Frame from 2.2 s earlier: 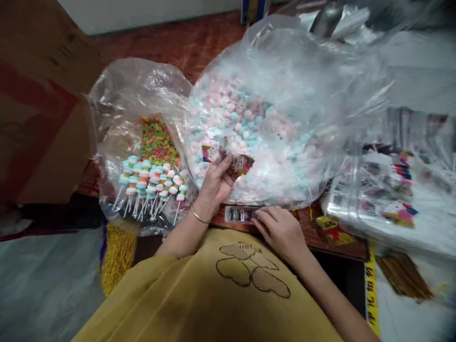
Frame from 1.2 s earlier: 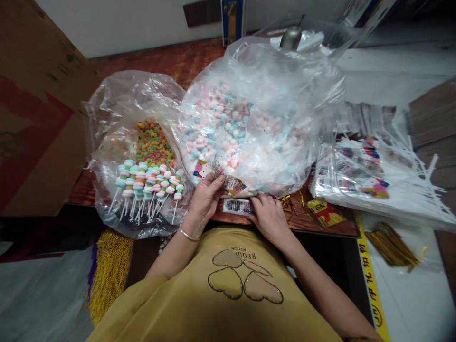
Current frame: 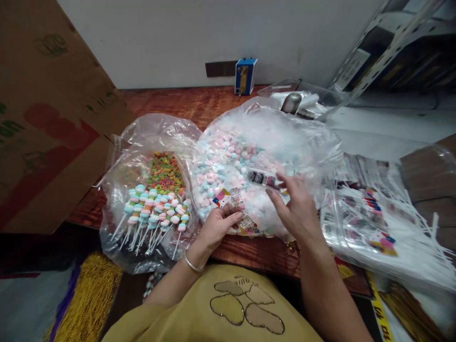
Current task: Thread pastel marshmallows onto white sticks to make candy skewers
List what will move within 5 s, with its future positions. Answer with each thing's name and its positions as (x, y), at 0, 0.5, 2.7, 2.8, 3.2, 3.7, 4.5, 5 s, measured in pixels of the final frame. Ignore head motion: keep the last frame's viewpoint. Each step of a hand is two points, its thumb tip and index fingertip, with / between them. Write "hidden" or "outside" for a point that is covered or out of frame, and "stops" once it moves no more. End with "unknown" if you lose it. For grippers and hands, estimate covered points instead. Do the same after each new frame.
clear printed candy wrapper: (236, 212) (255, 223) (226, 231) (225, 230) (230, 233) (222, 231) (213, 231) (206, 230)
clear printed candy wrapper: (233, 208) (254, 203) (273, 187) stops
left hand: (244, 215)/(244, 213) (257, 217)/(258, 217) unknown
right hand: (268, 191)/(271, 175) (259, 201)/(255, 192) (246, 232)/(245, 237) (242, 235)/(242, 235) (254, 235)/(245, 233) (233, 242)/(230, 248) (218, 244)/(218, 243) (212, 248)/(203, 241)

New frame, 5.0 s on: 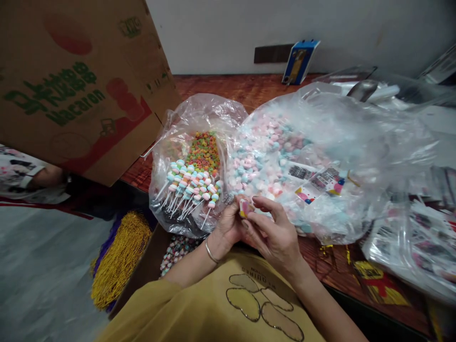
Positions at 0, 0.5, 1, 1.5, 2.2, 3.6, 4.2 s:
marshmallow skewer on white stick: (213, 200) (213, 200) (216, 198) (221, 190) (229, 204) (253, 214) (261, 214)
clear printed candy wrapper: (244, 206) (193, 197) (174, 205) (193, 193) (207, 195) (237, 193) (248, 189)
left hand: (244, 193)/(241, 200) (182, 187)/(187, 196) (165, 195)/(167, 203) (184, 183)/(186, 191) (202, 184)/(202, 192) (244, 183)/(247, 191) (256, 186)/(257, 195)
right hand: (250, 222)/(243, 213) (231, 223)/(226, 221) (220, 221)/(216, 217) (245, 206)/(242, 203) (261, 230)/(257, 226) (269, 238)/(263, 246) (270, 235)/(265, 240)

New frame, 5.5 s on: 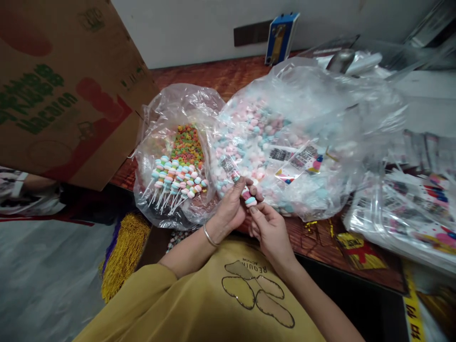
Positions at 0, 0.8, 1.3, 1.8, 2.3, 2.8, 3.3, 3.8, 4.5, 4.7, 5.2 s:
marshmallow skewer on white stick: (247, 196) (248, 192) (250, 186) (247, 189) (247, 202) (239, 208) (238, 201) (244, 194) (249, 193) (249, 187) (250, 190)
clear printed candy wrapper: (237, 179) (242, 184) (242, 176) (242, 170) (246, 184) (236, 192) (231, 191) (238, 185) (244, 183) (246, 183) (248, 187)
left hand: (244, 176)/(250, 182) (243, 170)/(250, 176) (254, 188)/(253, 182) (247, 170)/(249, 168) (260, 190)/(252, 190) (249, 196)/(246, 202) (237, 181)/(240, 186) (246, 180)/(248, 184) (252, 176)/(255, 183) (247, 171)/(248, 168) (247, 166)/(253, 172)
right hand: (253, 207)/(252, 214) (257, 216)/(251, 209) (266, 212)/(257, 217) (258, 213)/(250, 215) (252, 217)/(252, 213) (252, 233)/(250, 233) (257, 225)/(252, 216) (254, 215)/(249, 217) (259, 203)/(253, 208) (262, 205)/(255, 211) (261, 212)/(256, 210)

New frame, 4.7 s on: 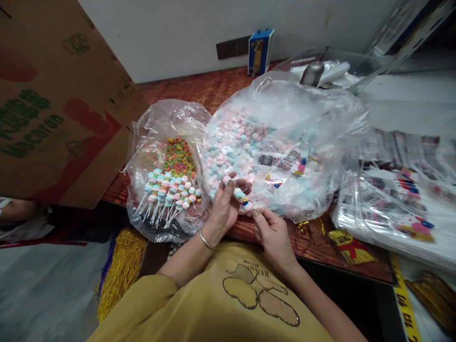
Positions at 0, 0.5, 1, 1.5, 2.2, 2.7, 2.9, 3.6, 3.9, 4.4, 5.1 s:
marshmallow skewer on white stick: (239, 195) (241, 198) (238, 196) (240, 208) (239, 219) (237, 218) (238, 217) (231, 214) (227, 202) (230, 203) (236, 193)
clear printed candy wrapper: (236, 192) (238, 195) (236, 194) (239, 201) (238, 208) (236, 210) (237, 210) (230, 209) (224, 198) (226, 197) (234, 189)
left hand: (235, 181)/(237, 177) (236, 175)/(242, 180) (236, 184)/(236, 179) (248, 193)/(244, 190) (248, 202)/(245, 202) (241, 199)/(243, 200) (242, 199)/(243, 200) (240, 199)/(234, 197) (234, 187)/(233, 186) (230, 182)/(231, 178) (252, 200)/(249, 194)
right hand: (253, 211)/(248, 218) (253, 219)/(248, 217) (256, 214)/(254, 209) (250, 223)/(244, 217) (246, 233)/(243, 234) (245, 230)/(243, 226) (247, 230)/(242, 224) (243, 241)/(243, 238) (241, 230)/(238, 239) (244, 224)/(242, 231) (251, 218)/(247, 221)

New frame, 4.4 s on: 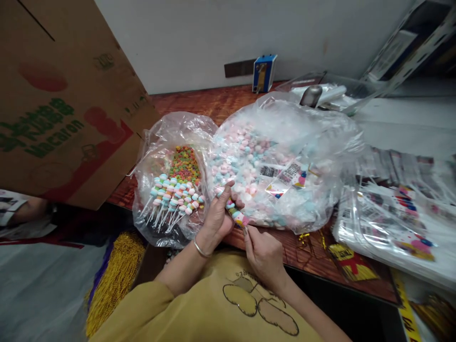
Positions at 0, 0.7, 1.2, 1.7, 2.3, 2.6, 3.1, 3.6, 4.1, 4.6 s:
marshmallow skewer on white stick: (233, 210) (239, 201) (247, 199) (250, 199) (248, 219) (246, 212) (253, 220) (256, 219) (268, 220) (268, 207)
clear printed candy wrapper: (229, 204) (237, 197) (246, 196) (249, 196) (247, 216) (246, 210) (254, 219) (257, 219) (270, 219) (269, 205)
gold twist tie: hidden hidden hidden hidden hidden hidden hidden (262, 231) (255, 220) (260, 221)
left hand: (234, 189)/(235, 186) (254, 208)/(252, 202) (261, 210)/(267, 207) (261, 213)/(266, 213) (262, 238)/(258, 243) (256, 226)/(254, 229) (244, 229)/(245, 232) (235, 221)/(242, 222) (248, 227)/(256, 226) (261, 223)/(260, 223)
right hand: (247, 231)/(244, 238) (253, 226)/(248, 229) (260, 216)/(254, 222) (261, 217)/(254, 221) (261, 236)/(255, 248) (293, 260)/(287, 260) (276, 248)/(275, 248) (266, 244)/(263, 248) (257, 229)/(258, 238) (261, 225)/(265, 218)

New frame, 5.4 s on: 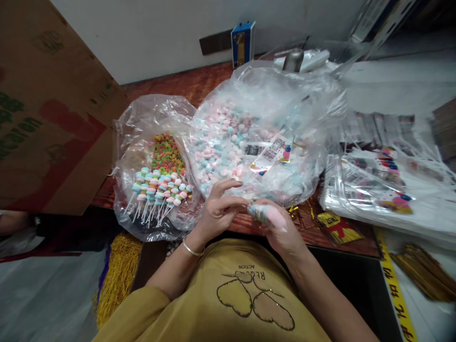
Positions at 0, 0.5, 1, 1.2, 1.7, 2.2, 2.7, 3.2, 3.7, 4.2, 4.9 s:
marshmallow skewer on white stick: (264, 215) (249, 202) (245, 198) (235, 203) (124, 247) hidden hidden hidden hidden hidden hidden
clear printed candy wrapper: (266, 216) (252, 202) (247, 198) (235, 200) (122, 247) hidden hidden hidden hidden hidden hidden
clear printed candy wrapper: (269, 155) (269, 155) (269, 155) (269, 155) (269, 155) (269, 155) (269, 155) (270, 157) (254, 140) (250, 176) (234, 184)
gold twist tie: (249, 206) (275, 195) (257, 198) (237, 220) hidden hidden hidden hidden hidden hidden hidden
left hand: (244, 208)/(245, 207) (239, 210)/(255, 243) (248, 228)/(253, 224) (235, 210)/(249, 203) (79, 278)/(103, 278) (194, 222)/(202, 224) (246, 195)/(255, 195) (261, 169)/(257, 164) (260, 153)/(252, 159) (251, 175)/(251, 176) (231, 174)/(232, 184)
right hand: (256, 210)/(256, 216) (276, 205)/(266, 205) (257, 200)/(257, 205) (242, 215)/(241, 223) (143, 243)/(139, 246) (206, 261)/(207, 258) (283, 194)/(277, 193) (290, 158)/(288, 156) (271, 166)/(280, 154) (264, 178)/(264, 170) (247, 186)/(255, 195)

